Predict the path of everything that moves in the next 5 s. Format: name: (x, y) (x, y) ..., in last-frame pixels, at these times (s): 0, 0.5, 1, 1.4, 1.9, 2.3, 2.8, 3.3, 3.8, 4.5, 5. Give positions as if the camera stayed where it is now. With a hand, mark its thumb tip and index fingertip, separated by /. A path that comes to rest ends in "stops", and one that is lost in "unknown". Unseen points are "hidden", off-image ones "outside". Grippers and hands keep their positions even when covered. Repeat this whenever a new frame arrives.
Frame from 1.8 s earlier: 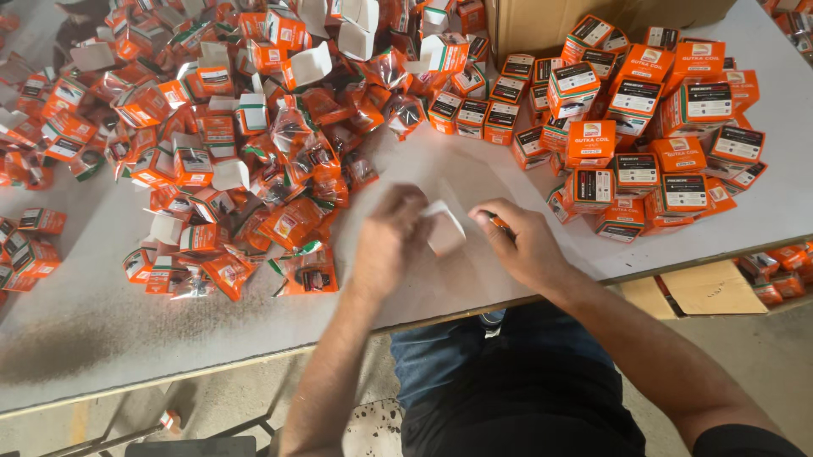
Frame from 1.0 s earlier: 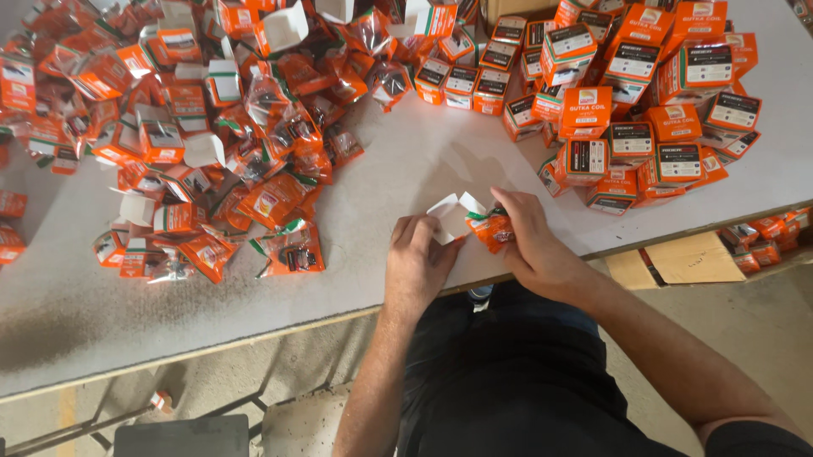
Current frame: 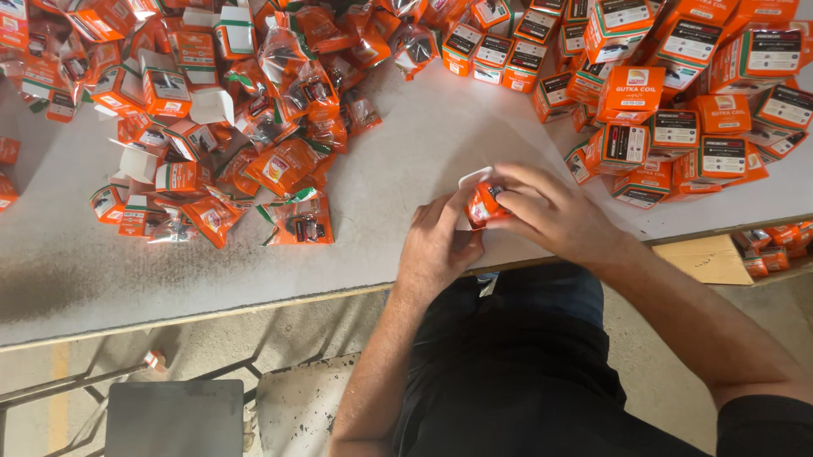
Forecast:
small orange carton: (478, 203) (473, 202) (473, 201) (472, 203) (479, 219) (482, 217) (493, 195) (534, 125) stops
small orange carton: outside outside outside outside outside outside outside outside outside (489, 216) (480, 221)
orange plastic packet: (415, 48) (415, 48) (415, 48) (415, 48) (415, 48) (415, 48) (415, 48) (441, 117) (491, 236) (525, 220) (529, 214)
left hand: (473, 239)/(470, 185) (479, 241)/(474, 195) (481, 234)/(476, 211) (480, 232)/(479, 214) (477, 238)/(458, 214) (483, 242)/(475, 217) (461, 224)/(468, 202) (444, 127)/(436, 125) outside (456, 219)/(453, 216) (485, 248)/(465, 200)
right hand: (495, 226)/(495, 196) (496, 215)/(486, 196) (487, 230)/(483, 196) (493, 227)/(488, 206) (489, 239)/(480, 213) (491, 234)/(491, 217) (513, 221)/(504, 199) (476, 227)/(487, 182) (469, 228)/(479, 228) (498, 214)/(504, 196) (512, 230)/(523, 196)

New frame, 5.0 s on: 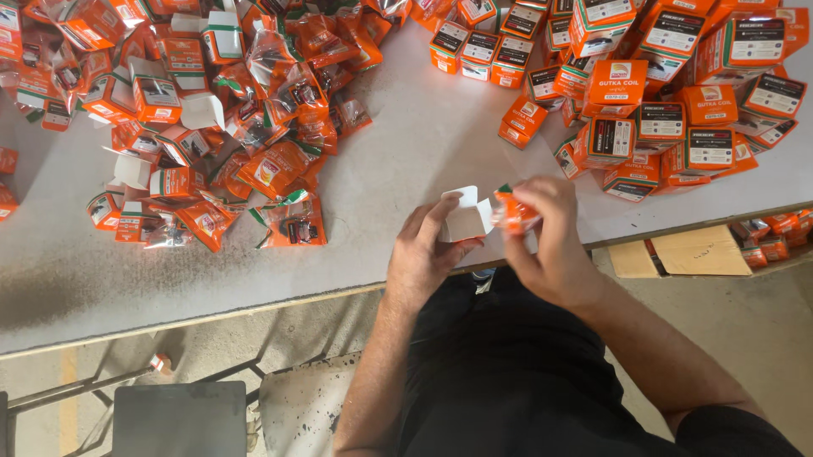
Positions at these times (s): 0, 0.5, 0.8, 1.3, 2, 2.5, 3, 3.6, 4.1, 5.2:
small orange carton: (465, 220) (459, 219) (460, 219) (459, 218) (460, 211) (465, 227) (462, 221) (468, 232) (470, 228) (502, 160)
orange plastic packet: (513, 211) (462, 234) (465, 228) (458, 227) hidden hidden hidden hidden hidden hidden
left hand: (474, 245)/(452, 199) (476, 246)/(454, 204) (479, 242)/(459, 205) (470, 246)/(452, 223) (465, 242)/(464, 228) (465, 242)/(441, 220) (468, 246)/(462, 224) (471, 254)/(459, 222) (463, 252)/(465, 239) (489, 182)/(493, 160)
right hand: (497, 227)/(507, 193) (460, 232)/(464, 214) (471, 220)/(467, 203) (465, 222)/(467, 212) (477, 236)/(473, 218) (468, 240)/(463, 213) (471, 237)/(466, 217) (474, 237)/(478, 222) (475, 244)/(480, 229) (508, 228)/(520, 203)

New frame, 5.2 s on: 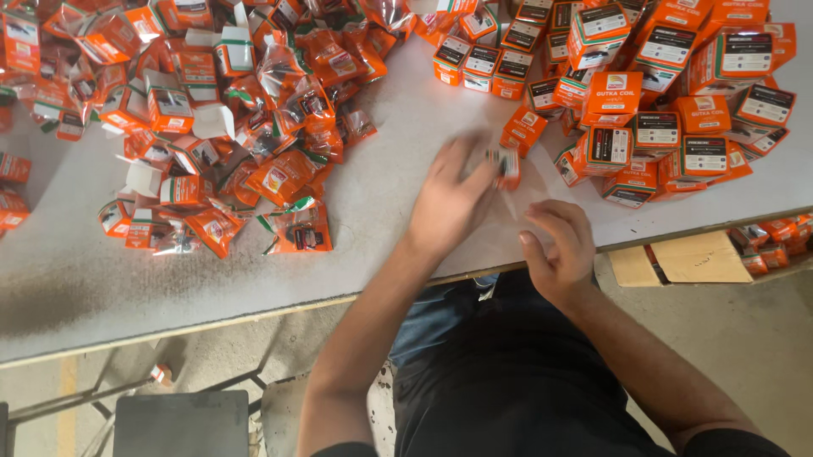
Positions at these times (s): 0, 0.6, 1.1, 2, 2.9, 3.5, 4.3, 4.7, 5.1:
small orange carton: (504, 166) (544, 155) stops
small orange carton: (212, 122) (212, 122) (212, 122) (462, 226) (454, 220) (462, 226) (456, 220) (459, 232) (462, 235)
orange plastic packet: hidden hidden (513, 185) (501, 218) (472, 228) (468, 231) hidden hidden hidden
left hand: (492, 188)/(496, 166) (419, 73)/(410, 23) (441, 191)/(469, 167) (450, 218)/(432, 215) (468, 253)/(452, 211) (473, 249)/(461, 215) (467, 246)/(461, 226) (469, 252)/(447, 240) (469, 249)/(437, 238)
right hand: (511, 233)/(522, 208) (513, 225)/(530, 196) (503, 175)/(506, 144) (472, 220)/(489, 197) (478, 254)/(465, 230) (472, 244)/(467, 223) (473, 242)/(466, 218) (476, 235)/(462, 207) (468, 241)/(458, 225)

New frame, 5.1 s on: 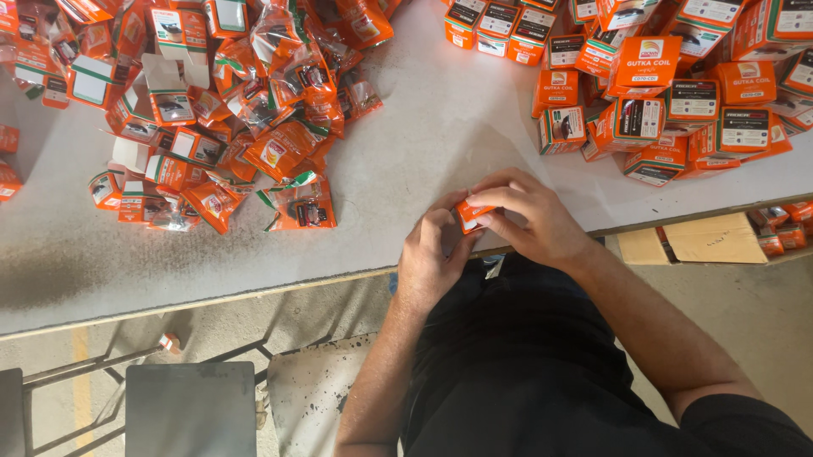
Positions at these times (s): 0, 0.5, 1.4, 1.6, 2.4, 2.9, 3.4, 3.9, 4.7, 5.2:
small orange carton: (474, 215) (475, 208) (578, 74) stops
small orange carton: outside outside outside outside (479, 155) (481, 186) (476, 188) (476, 185) (480, 185) (483, 202)
orange plastic packet: hidden hidden outside (531, 178) (568, 183) (523, 190) (499, 179) (477, 199) hidden hidden
left hand: (480, 229)/(448, 217) (478, 225)/(468, 218) outside (496, 140)/(513, 124) (460, 160)/(497, 140) (474, 231)/(458, 209) (481, 217)/(456, 171) (482, 218)/(470, 183) (479, 216)/(481, 193) (478, 221)/(461, 206)
right hand: (481, 221)/(470, 204) (499, 237)/(489, 209) (539, 204)/(550, 169) (503, 186)/(552, 100) (526, 188)/(538, 148) (503, 191)/(502, 166) (498, 202)/(513, 155) (487, 202)/(487, 184) (495, 216)/(491, 180) (490, 217)/(485, 189)

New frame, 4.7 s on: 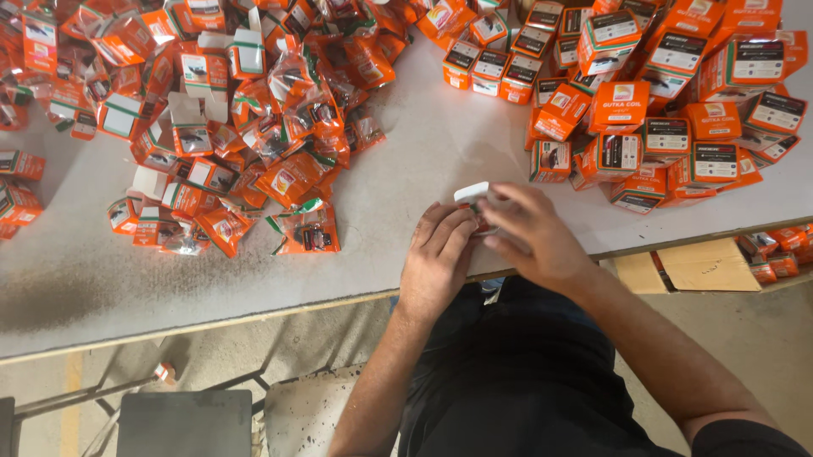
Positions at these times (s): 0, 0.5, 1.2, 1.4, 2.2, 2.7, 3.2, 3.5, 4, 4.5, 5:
small orange carton: (474, 208) (477, 223) (479, 225) (480, 224) (511, 140) stops
bunch of orange cartons and packets: (305, 95) (305, 95) (305, 95) (305, 95) (305, 95) (313, 84) (334, 82) (344, 91) stops
orange plastic packet: hidden hidden hidden hidden hidden hidden (364, 184) (392, 189) (482, 251) (518, 247) (524, 229)
small orange carton: hidden hidden hidden hidden hidden hidden hidden hidden (203, 124) (315, 154) (480, 239)
left hand: (474, 239)/(476, 218) (474, 245)/(458, 230) (478, 246)/(463, 223) (477, 247)/(471, 229) (331, 72)/(306, 51) (322, 62)/(294, 37) (344, 58)/(325, 37) (289, 187)/(234, 134) (285, 126)/(238, 91) (353, 156)/(334, 137) (473, 268)/(465, 243)
right hand: (490, 240)/(486, 206) (485, 240)/(480, 215) (488, 239)/(483, 221) (490, 242)/(484, 225) (477, 231)/(468, 202) (404, 200)/(392, 159) (378, 197)/(361, 158) (391, 207)/(393, 176) (457, 251)/(464, 238) (488, 245)/(485, 215) (501, 226)/(504, 210)

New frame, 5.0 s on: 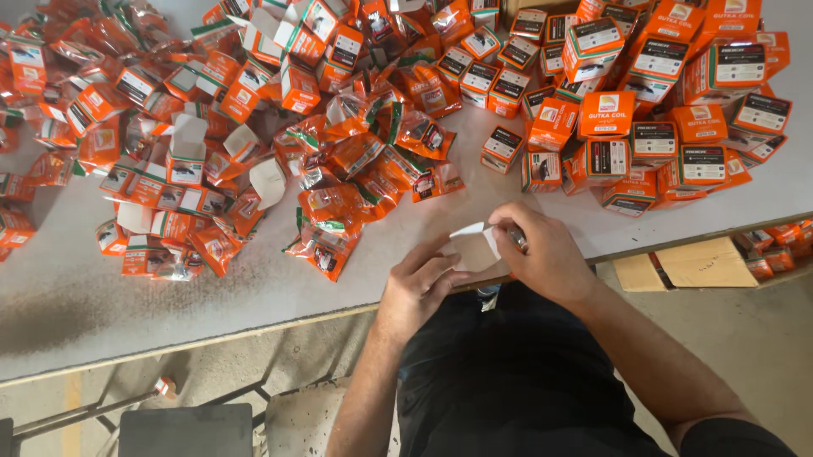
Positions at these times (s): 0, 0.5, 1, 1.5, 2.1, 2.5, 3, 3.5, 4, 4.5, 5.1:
orange plastic packet: (516, 237) (494, 246) (474, 243) (472, 243) hidden hidden hidden hidden hidden hidden hidden
small orange carton: (473, 249) (468, 236) (467, 237) (468, 237) (467, 232) (477, 248) (476, 244) (503, 151) stops
orange plastic packet: hidden hidden hidden hidden hidden hidden hidden (428, 106) (479, 264) (527, 250) (485, 243)
small orange carton: (260, 190) (260, 190) (260, 190) (260, 190) (260, 190) (260, 190) (260, 190) (260, 190) (260, 190) (253, 171) (458, 251)
left hand: (466, 278)/(457, 254) (476, 265)/(459, 226) (478, 262)/(459, 227) (472, 267)/(452, 237) (470, 266)/(471, 245) (471, 268)/(456, 250) (470, 272)/(469, 260) (433, 134)/(439, 104) (449, 253)/(455, 239) (266, 180)/(265, 181) (439, 263)/(449, 247)
right hand: (493, 235)/(495, 219) (489, 261)/(509, 225) (488, 254)/(472, 229) (481, 259)/(475, 230) (483, 253)/(479, 235) (485, 268)/(474, 241) (487, 269)/(477, 244) (517, 247)/(516, 227) (466, 271)/(467, 230) (505, 235)/(508, 243) (459, 249)/(464, 232)

